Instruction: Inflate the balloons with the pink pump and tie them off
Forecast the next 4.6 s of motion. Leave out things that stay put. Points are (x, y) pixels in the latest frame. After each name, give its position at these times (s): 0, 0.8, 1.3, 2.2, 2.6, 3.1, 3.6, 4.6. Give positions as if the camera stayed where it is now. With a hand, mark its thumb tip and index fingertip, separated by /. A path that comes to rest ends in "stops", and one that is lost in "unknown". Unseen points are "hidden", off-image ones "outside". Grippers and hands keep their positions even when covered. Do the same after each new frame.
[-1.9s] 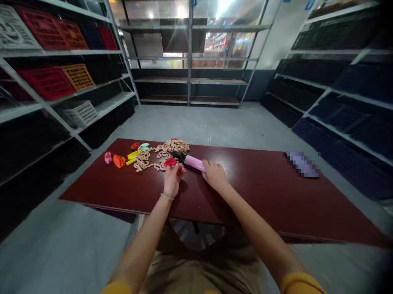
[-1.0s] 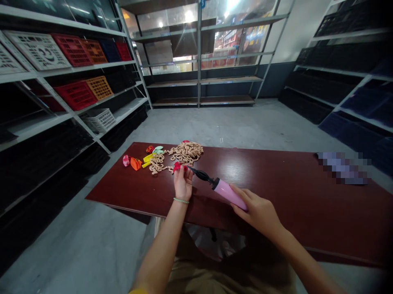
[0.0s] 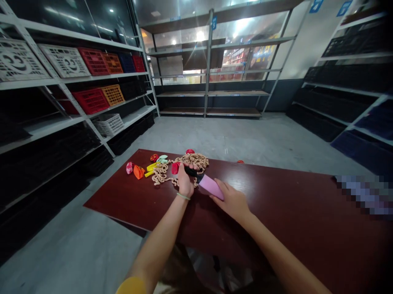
pink balloon pump: (209, 185) (213, 197) (221, 209) (231, 232) (210, 210) (211, 215) (219, 225) (229, 241)
red printed balloon: (176, 167) (150, 163) (162, 158) (163, 161) (171, 157) (170, 157) (166, 157) (173, 158)
left hand: (184, 161)/(189, 164) (161, 163)/(165, 168) (173, 164)/(176, 168) (176, 164)/(177, 169) (179, 164)/(181, 169) (180, 164)/(181, 169) (175, 163)/(177, 168) (180, 164)/(182, 169)
right hand: (214, 193)/(215, 179) (225, 207)/(218, 190) (230, 219)/(225, 198) (243, 251)/(235, 223) (217, 223)/(213, 201) (219, 235)/(216, 210) (227, 242)/(222, 215) (237, 260)/(232, 229)

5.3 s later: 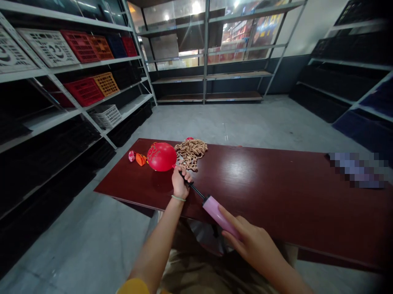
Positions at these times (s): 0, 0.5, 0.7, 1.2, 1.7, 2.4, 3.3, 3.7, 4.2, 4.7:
pink balloon pump: (217, 212) (214, 208) (202, 200) (237, 228) (204, 205) (217, 211) (218, 208) (215, 203) (219, 206) (213, 204)
red printed balloon: (161, 157) (166, 156) (166, 155) (166, 155) (166, 155) (161, 153) (151, 145) (168, 147) (147, 149) (167, 151)
left hand: (180, 166)/(180, 170) (184, 169)/(183, 173) (183, 169)/(184, 172) (183, 168)/(183, 171) (181, 168)/(182, 172) (179, 163)/(182, 170) (172, 155)/(176, 162) (177, 156)/(179, 162) (164, 153)/(168, 159) (177, 158)/(180, 164)
right hand: (228, 232)/(221, 208) (221, 221)/(215, 198) (209, 212)/(205, 192) (250, 248)/(239, 219) (212, 217)/(207, 195) (225, 227)/(220, 201) (226, 220)/(221, 196) (223, 219)/(222, 197) (226, 218)/(225, 197) (222, 220)/(220, 197)

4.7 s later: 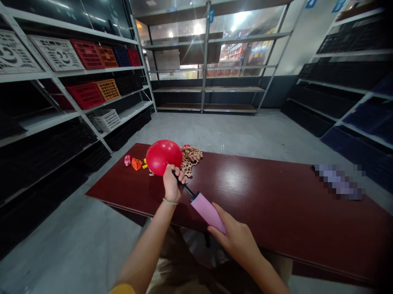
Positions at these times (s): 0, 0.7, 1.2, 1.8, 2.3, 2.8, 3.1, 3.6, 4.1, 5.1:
pink balloon pump: (206, 211) (205, 211) (220, 223) (208, 210) (220, 223) (200, 205) (203, 212) (206, 166) (198, 162) (198, 163)
red printed balloon: (164, 157) (167, 154) (146, 154) (171, 156) (154, 154) (159, 155) (150, 154) (141, 149) (149, 147) (221, 140)
left hand: (172, 164)/(175, 169) (180, 170)/(183, 176) (166, 162)/(168, 167) (185, 169)/(187, 175) (171, 162)/(173, 167) (175, 168)/(178, 174) (162, 163)/(165, 168) (161, 163)/(165, 168) (166, 165)/(171, 170) (199, 169)/(196, 179)
right hand: (213, 226)/(213, 204) (210, 223)/(211, 205) (229, 239)/(226, 215) (214, 223)/(213, 205) (227, 238)/(224, 216) (205, 217)/(205, 199) (208, 225)/(207, 205) (212, 175)/(213, 163) (205, 168)/(204, 159) (216, 170)/(202, 157)

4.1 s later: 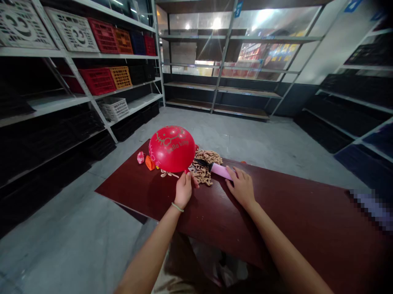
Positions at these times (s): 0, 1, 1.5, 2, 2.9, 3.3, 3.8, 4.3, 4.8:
pink balloon pump: (220, 171) (233, 177) stops
red printed balloon: (172, 149) (275, 157) (292, 205) (280, 237) (264, 286) outside (226, 258) (193, 220) (194, 212)
crinkled beige cord: (203, 164) (203, 164) (203, 164) (203, 164) (203, 164) (203, 164) (203, 164) (173, 166) (190, 165)
left hand: (190, 172)/(193, 178) (237, 186)/(229, 196) (253, 199)/(247, 196) (247, 202)/(242, 203) (240, 203)/(242, 193) (237, 202)/(233, 202) (197, 189)/(197, 190) (162, 180)/(163, 182) (167, 174)/(168, 177)
right hand: (229, 179)/(228, 168) (268, 194)/(260, 179) (272, 207)/(258, 194) (250, 204)/(250, 207) (242, 207)/(234, 208) (232, 215)/(224, 218) (207, 197)/(200, 202) (180, 163)/(177, 165) (187, 152)/(185, 154)

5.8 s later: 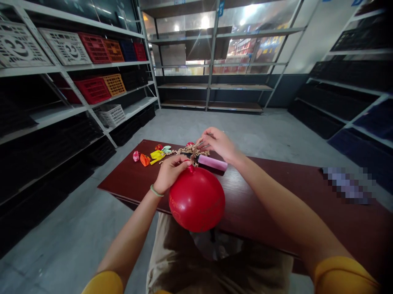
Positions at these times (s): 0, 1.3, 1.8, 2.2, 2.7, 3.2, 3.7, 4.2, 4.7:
red printed balloon: (196, 198) (214, 185) (216, 154) (212, 130) (194, 144) (185, 140) (214, 158) (237, 191) (225, 195)
crinkled beige cord: (193, 152) (191, 172) (189, 167) (186, 167) (179, 169) (181, 172) (186, 172) (215, 164) (216, 167)
left hand: (191, 162)/(191, 167) (205, 152)/(205, 154) (196, 143)/(195, 146) (182, 147)/(185, 147) (165, 151)/(166, 151) (161, 147)/(163, 146) (187, 152)/(188, 152) (216, 164)/(218, 163) (218, 166)/(219, 167)
right hand: (203, 136)/(204, 136) (205, 165)/(202, 163) (195, 172)/(192, 171) (185, 170)/(184, 168) (184, 180)/(185, 176) (180, 172)/(180, 166) (192, 178)/(193, 179) (240, 158)/(234, 156) (224, 170)/(222, 169)

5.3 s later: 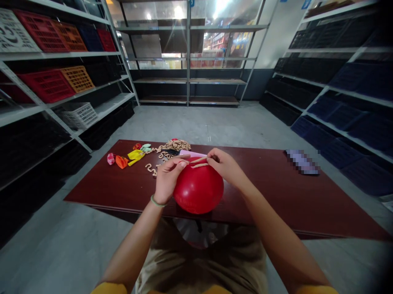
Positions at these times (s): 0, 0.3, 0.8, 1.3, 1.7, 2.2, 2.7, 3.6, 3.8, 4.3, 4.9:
red printed balloon: (198, 187) (198, 187) (196, 188) (196, 188) (196, 189) (197, 201) (204, 199) (224, 202) (223, 200) (212, 192) (210, 187)
crinkled beige cord: (194, 163) (193, 166) (192, 167) (192, 166) (192, 166) (189, 167) (191, 166) (192, 171) (187, 168) stops
left hand: (187, 162)/(187, 164) (185, 165)/(187, 170) (185, 159)/(191, 160) (182, 159)/(185, 155) (181, 157)/(183, 153) (185, 160)/(189, 160) (192, 165)/(191, 173) (200, 173)/(195, 188) (193, 165)/(190, 178) (195, 165)/(196, 179) (192, 168)/(189, 179)
right hand: (208, 158)/(208, 160) (207, 156)/(207, 158) (207, 155)/(206, 158) (207, 156)/(207, 160) (209, 157)/(208, 160) (203, 161)/(199, 161) (199, 156)/(195, 156) (190, 157)/(185, 157) (201, 150)/(192, 144) (195, 166)/(191, 171) (202, 172)/(203, 177)

